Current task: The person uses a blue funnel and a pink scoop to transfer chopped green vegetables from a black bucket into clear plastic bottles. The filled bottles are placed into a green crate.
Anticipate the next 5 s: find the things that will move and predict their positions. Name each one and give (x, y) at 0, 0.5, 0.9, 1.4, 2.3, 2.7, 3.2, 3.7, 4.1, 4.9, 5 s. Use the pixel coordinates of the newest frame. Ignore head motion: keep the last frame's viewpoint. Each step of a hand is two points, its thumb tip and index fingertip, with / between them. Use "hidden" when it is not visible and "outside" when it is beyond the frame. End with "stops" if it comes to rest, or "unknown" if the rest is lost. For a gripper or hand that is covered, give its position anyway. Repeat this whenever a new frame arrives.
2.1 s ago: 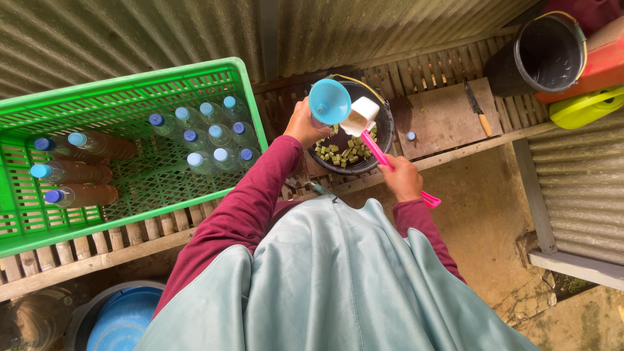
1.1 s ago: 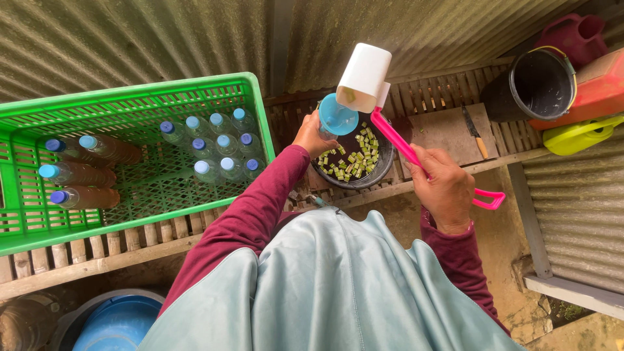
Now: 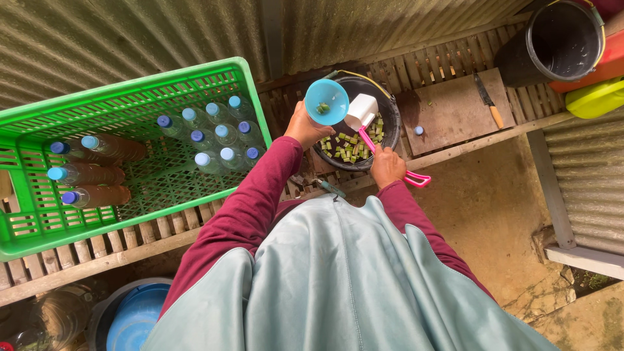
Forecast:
blue plastic funnel: (327, 101) (327, 101) (332, 99) (330, 99) (325, 102) (328, 101) (330, 102) (328, 102) (327, 102) (319, 112) (318, 111)
white scoop with pink handle: (363, 131) (377, 116) (387, 93) (376, 92) (358, 134) (388, 94) (371, 97) (368, 97) (381, 88) (355, 128) (355, 127)
right hand: (376, 153)/(378, 148) (396, 147)/(400, 137) (425, 143)/(429, 124) (411, 143)/(415, 126) (373, 157)/(374, 149) (413, 140)/(418, 124) (408, 149)/(410, 130) (406, 148)/(406, 130) (404, 141)/(407, 124) (371, 153)/(371, 148) (370, 153)/(371, 147)

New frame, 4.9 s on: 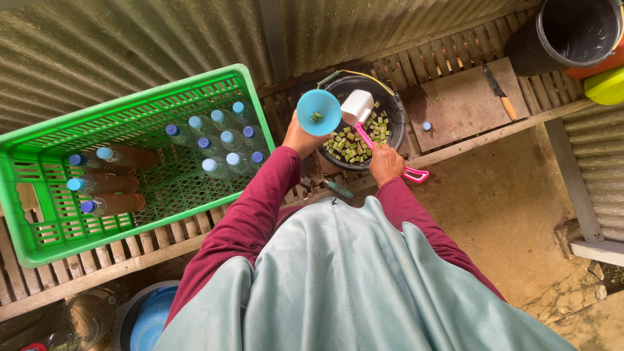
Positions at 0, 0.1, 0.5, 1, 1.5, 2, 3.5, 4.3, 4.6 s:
white scoop with pink handle: (359, 126) (359, 125) (380, 94) (361, 96) (360, 97) (374, 109) (380, 100) (377, 90) (373, 125)
right hand: (375, 151)/(375, 145) (374, 150)/(375, 145) (405, 138)/(407, 122) (400, 145)/(404, 128) (398, 148)/(403, 129) (397, 149)/(398, 136) (406, 143)/(409, 127) (406, 139)/(405, 124) (392, 151)/(393, 143)

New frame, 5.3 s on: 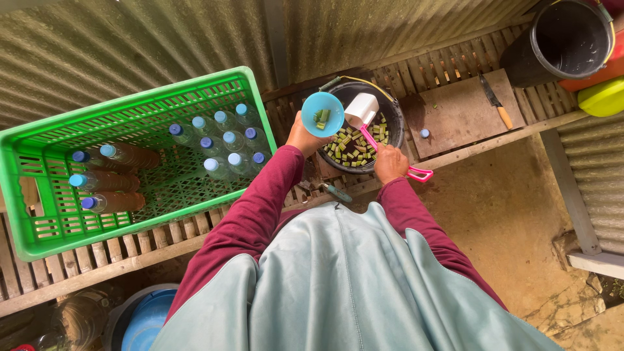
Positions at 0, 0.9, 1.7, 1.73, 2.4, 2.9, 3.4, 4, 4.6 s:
blue plastic funnel: (323, 114) (332, 112) (326, 113) (327, 112) (329, 110) (334, 108) stops
white scoop with pink handle: (364, 128) (374, 102) (363, 131) (363, 130) (374, 112) (380, 96) (373, 99) (369, 101) (367, 99)
right hand: (379, 152)/(379, 147) (416, 151)/(419, 131) (378, 148)/(383, 148) (378, 148)/(382, 147) (392, 134)/(392, 129) (417, 135)/(417, 118) (415, 138)/(414, 122) (412, 140)/(410, 123) (410, 141)/(408, 123)

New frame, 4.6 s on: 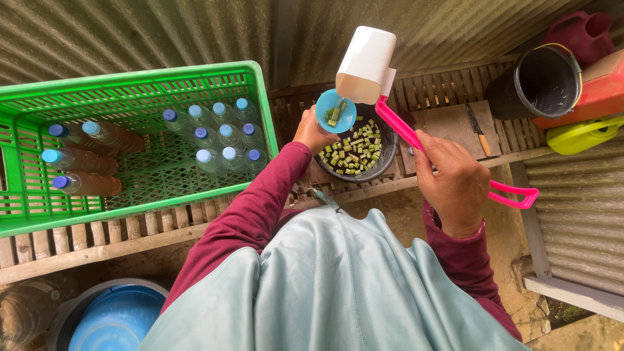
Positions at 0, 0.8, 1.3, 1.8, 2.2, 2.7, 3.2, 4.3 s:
white scoop with pink handle: (381, 105) (381, 105) (375, 117) (356, 134) (357, 135) (399, 102) (397, 107) (389, 107)
right hand: (417, 148)/(418, 131) (417, 146)/(419, 130) (392, 138)/(395, 134) (371, 155)/(370, 152) (370, 154)/(371, 153) (427, 137)/(428, 125) (433, 146)/(437, 129) (429, 148)/(428, 131)

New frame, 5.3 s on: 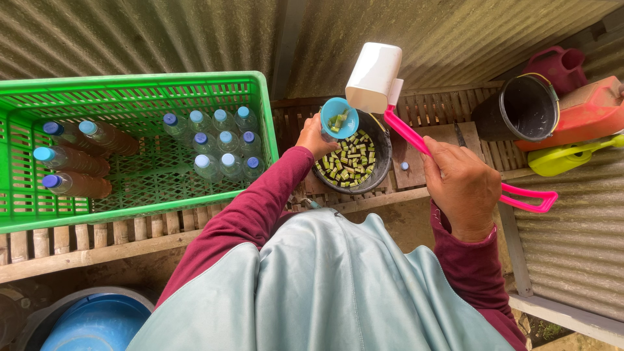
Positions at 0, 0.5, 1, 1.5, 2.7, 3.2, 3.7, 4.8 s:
white scoop with pink handle: (389, 115) (390, 113) (391, 113) (344, 150) (403, 109) (391, 115) (392, 113) (387, 112)
right hand: (428, 154)/(426, 137) (429, 155)/(428, 137) (408, 145)/(414, 135) (357, 165)/(356, 163) (434, 147)/(438, 132) (424, 149)/(429, 135) (428, 149)/(432, 134) (423, 150)/(428, 135)

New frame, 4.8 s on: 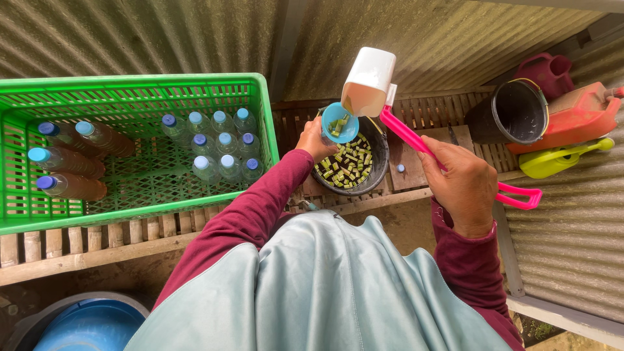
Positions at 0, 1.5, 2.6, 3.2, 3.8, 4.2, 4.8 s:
blue plastic funnel: (339, 123) (339, 122) (338, 121) (339, 122) (339, 123) (337, 127) (327, 138)
white scoop with pink handle: (385, 114) (383, 115) (383, 118) (385, 120) (385, 120) (392, 124) (346, 163)
right hand: (421, 152)/(425, 137) (421, 152)/(423, 137) (421, 155)/(422, 140) (421, 158)/(422, 143) (421, 159)/(421, 144) (417, 160)/(422, 147) (356, 182)/(355, 178)

